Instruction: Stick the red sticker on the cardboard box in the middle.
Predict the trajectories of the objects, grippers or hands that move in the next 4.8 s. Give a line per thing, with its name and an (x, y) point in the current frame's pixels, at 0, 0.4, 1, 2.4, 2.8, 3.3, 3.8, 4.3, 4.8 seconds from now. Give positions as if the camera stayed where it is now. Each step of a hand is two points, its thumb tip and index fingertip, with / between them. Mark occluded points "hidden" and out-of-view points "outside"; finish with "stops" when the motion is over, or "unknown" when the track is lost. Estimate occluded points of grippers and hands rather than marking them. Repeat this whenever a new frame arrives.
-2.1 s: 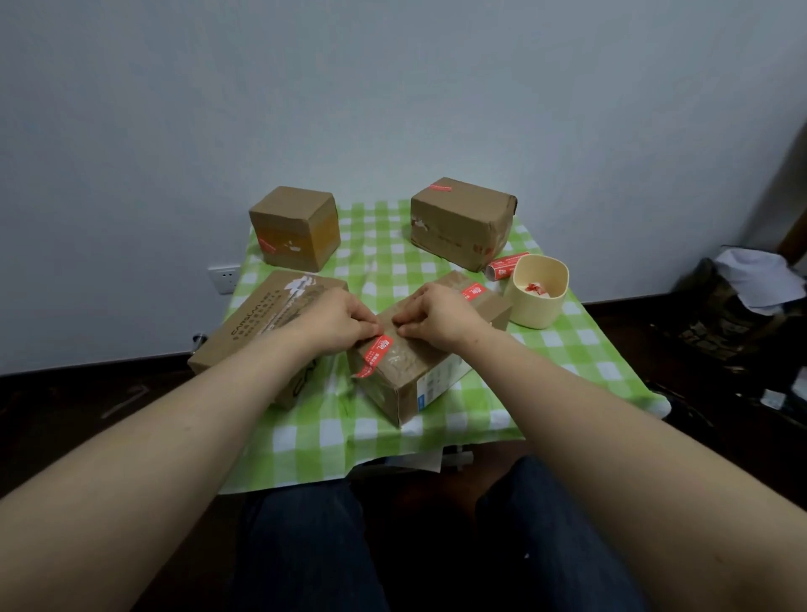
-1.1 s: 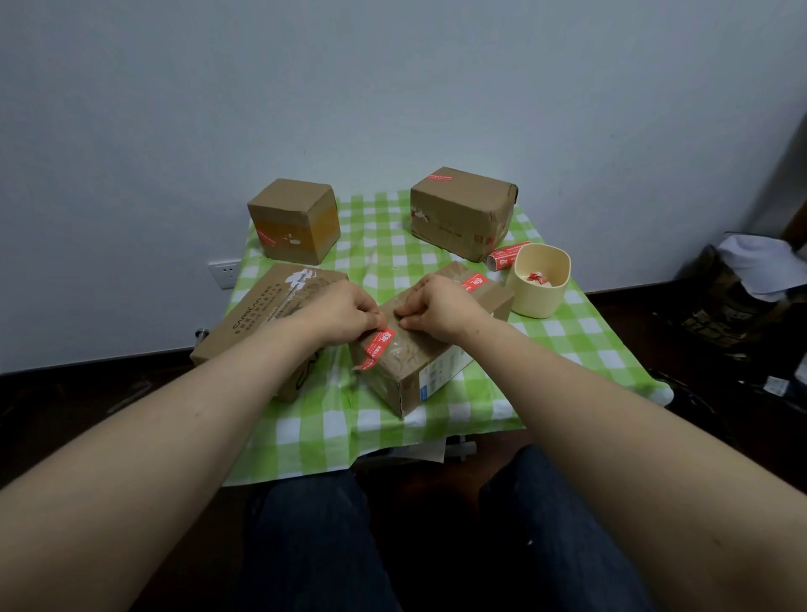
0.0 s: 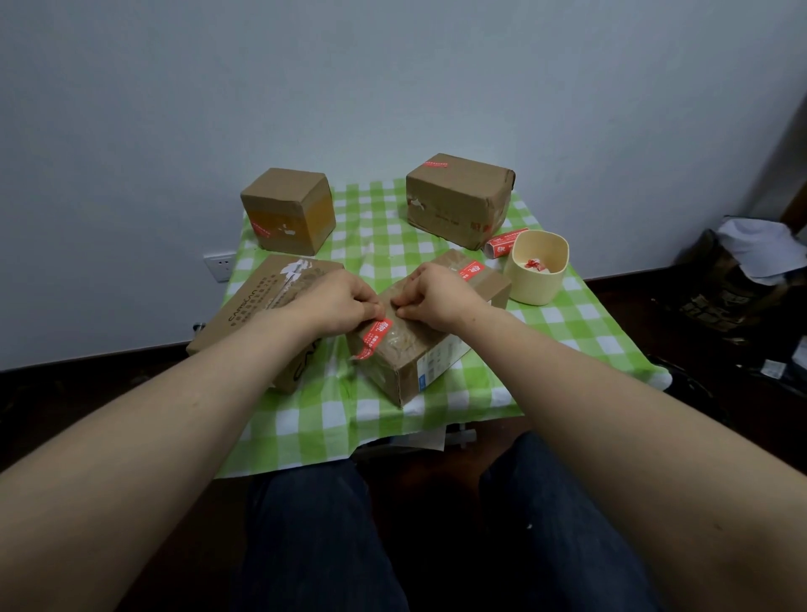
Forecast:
left hand: (383, 305)/(386, 310) (385, 323)/(384, 316) (387, 311)/(374, 314) (391, 317)/(396, 316) (382, 311)/(388, 296) (414, 370)/(355, 285) (411, 376)/(370, 305) (408, 369)/(374, 313) (409, 370)/(375, 314)
right hand: (398, 309)/(392, 298) (399, 308)/(394, 296) (398, 308)/(393, 299) (403, 310)/(396, 304) (402, 309)/(394, 297) (382, 307)/(379, 305) (378, 308)/(377, 311) (381, 309)/(384, 315) (379, 309)/(377, 311)

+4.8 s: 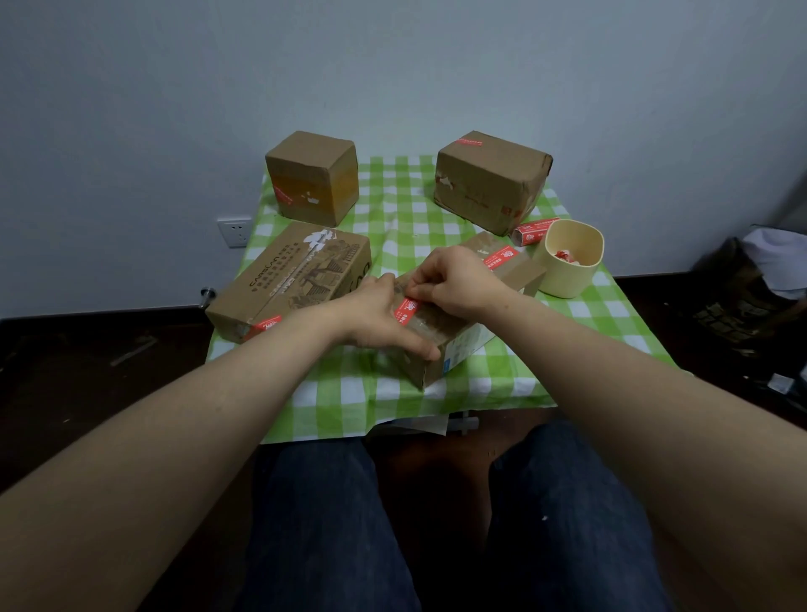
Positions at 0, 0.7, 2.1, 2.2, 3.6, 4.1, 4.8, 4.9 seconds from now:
left hand: (437, 352)/(401, 292) (437, 352)/(402, 290) (412, 300)/(410, 291) (414, 303)/(412, 294) (405, 295)/(402, 280) (402, 297)/(399, 283) (419, 277)/(411, 275) (420, 288)/(417, 277)
right hand: (408, 286)/(406, 289) (409, 286)/(407, 290) (420, 269)/(423, 277) (420, 267)/(423, 277) (423, 265)/(419, 276) stops

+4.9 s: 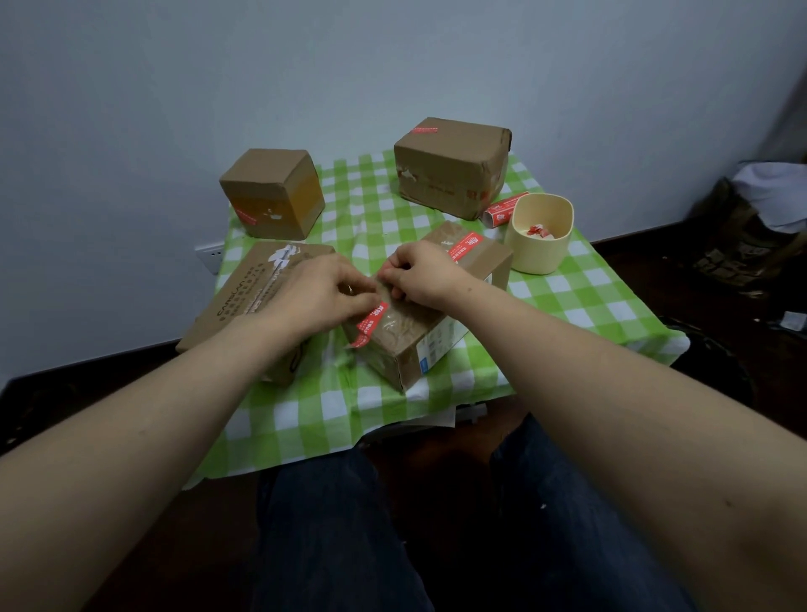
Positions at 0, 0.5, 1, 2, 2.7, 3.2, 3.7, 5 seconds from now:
left hand: (381, 292)/(379, 280) (379, 290)/(370, 289) (379, 289)/(370, 292) (375, 290)/(371, 295) (368, 291)/(369, 295) (363, 287)/(364, 293) (361, 286)/(362, 295) (352, 288)/(355, 294)
right hand: (383, 268)/(379, 278) (389, 263)/(380, 259) (385, 283)/(374, 271) (387, 283)/(376, 276) (387, 283)/(375, 276) (387, 284)/(376, 275) (388, 284)/(378, 276) (373, 287)/(369, 283)

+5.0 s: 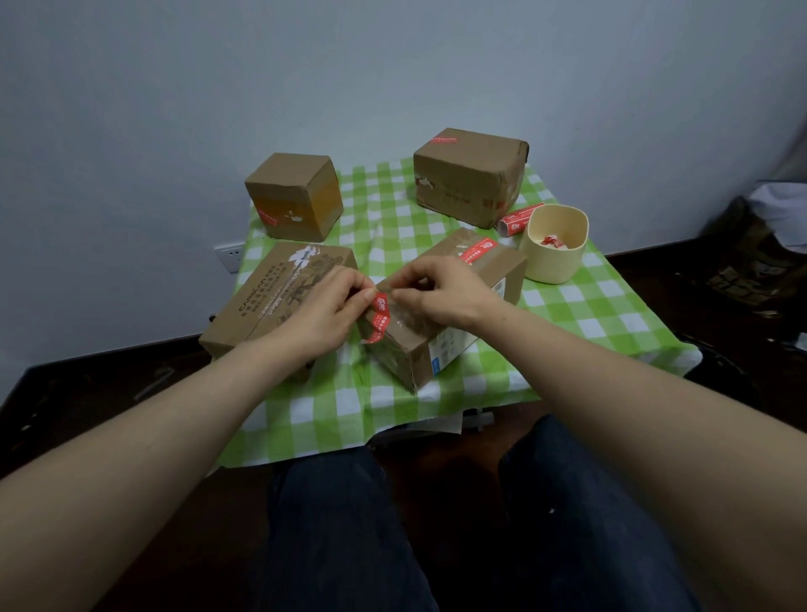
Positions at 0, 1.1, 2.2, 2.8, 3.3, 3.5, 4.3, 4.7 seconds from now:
red sticker with white print: (380, 315) (384, 326) (379, 329) (378, 330) (377, 330) stops
left hand: (372, 289)/(374, 295) (386, 305)/(382, 317) (369, 317)/(370, 320) (365, 319)/(367, 320) (363, 320)/(365, 321) (360, 322)/(365, 323) (354, 327)/(363, 327) (349, 331)/(364, 328)
right hand: (392, 288)/(388, 284) (410, 303)/(388, 309) (395, 306)/(388, 291) stops

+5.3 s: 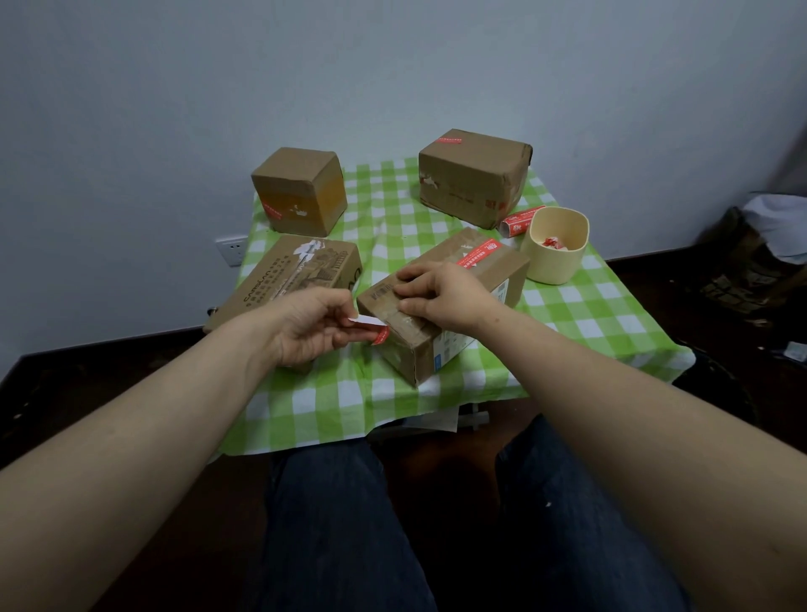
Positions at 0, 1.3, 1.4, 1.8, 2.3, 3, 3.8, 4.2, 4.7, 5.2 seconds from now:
long cardboard box with white shipping label: (443, 305) (441, 307) (440, 307) (440, 306) (440, 308) (433, 308) (434, 287) (438, 258) (450, 277) (452, 305)
red sticker with white print: (375, 326) (370, 329) (371, 329) (369, 331) (369, 332) (340, 270) (372, 256) (371, 247) (354, 228) (416, 248)
left hand: (355, 324)/(368, 319) (355, 332)/(364, 322) (355, 332)/(363, 322) (354, 336)/(360, 323) (350, 335)/(354, 319) (337, 280)/(343, 285) (369, 268)/(372, 274) (365, 258)/(368, 268) (344, 234)/(346, 244) (405, 252)/(412, 252)
right hand: (400, 300)/(394, 286) (400, 302)/(393, 286) (400, 302)/(393, 286) (400, 303)/(393, 287) (400, 303)/(393, 286) (447, 298)/(469, 253) (440, 285)/(439, 302) (459, 263)/(464, 253) (480, 343)/(483, 254) (484, 246)/(471, 265)

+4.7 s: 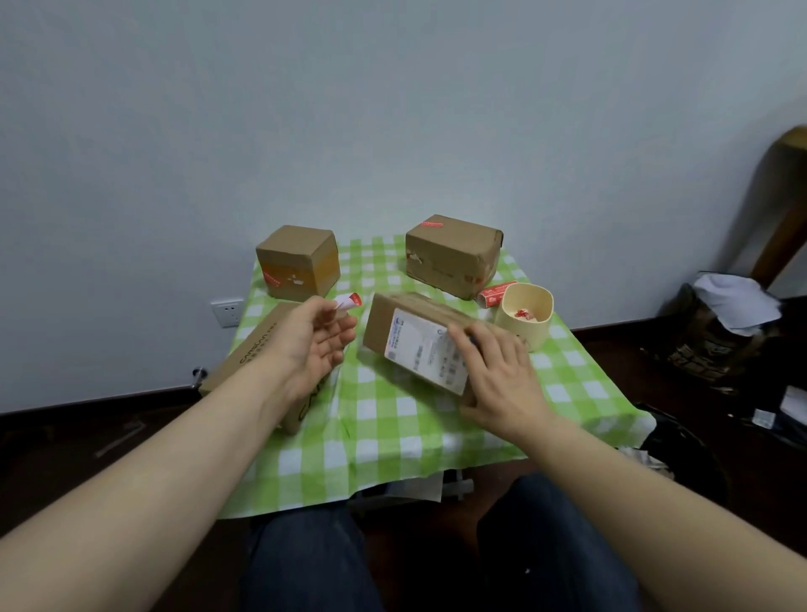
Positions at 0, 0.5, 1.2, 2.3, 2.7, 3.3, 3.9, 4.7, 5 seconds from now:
long cardboard box with white shipping label: (431, 344) (433, 370) stops
red sticker with white print: (348, 302) (401, 320) (406, 327) (382, 319) (396, 314) (435, 284) (429, 314) (427, 332) (425, 335)
left hand: (339, 306)/(340, 315) (392, 323)/(397, 324) (401, 330)/(405, 330) (362, 312)/(377, 298) (393, 311)/(396, 299) (416, 277)/(417, 269) (409, 297)/(407, 301) (411, 312)/(401, 320) (404, 312)/(395, 319)
right hand: (459, 406)/(460, 325) (460, 319)/(449, 335) (406, 339)/(411, 338) (406, 325)/(401, 315) (421, 322)/(415, 324) (461, 293)/(463, 299) (452, 325)/(460, 330) (443, 335)/(458, 342) (441, 340)/(457, 344)

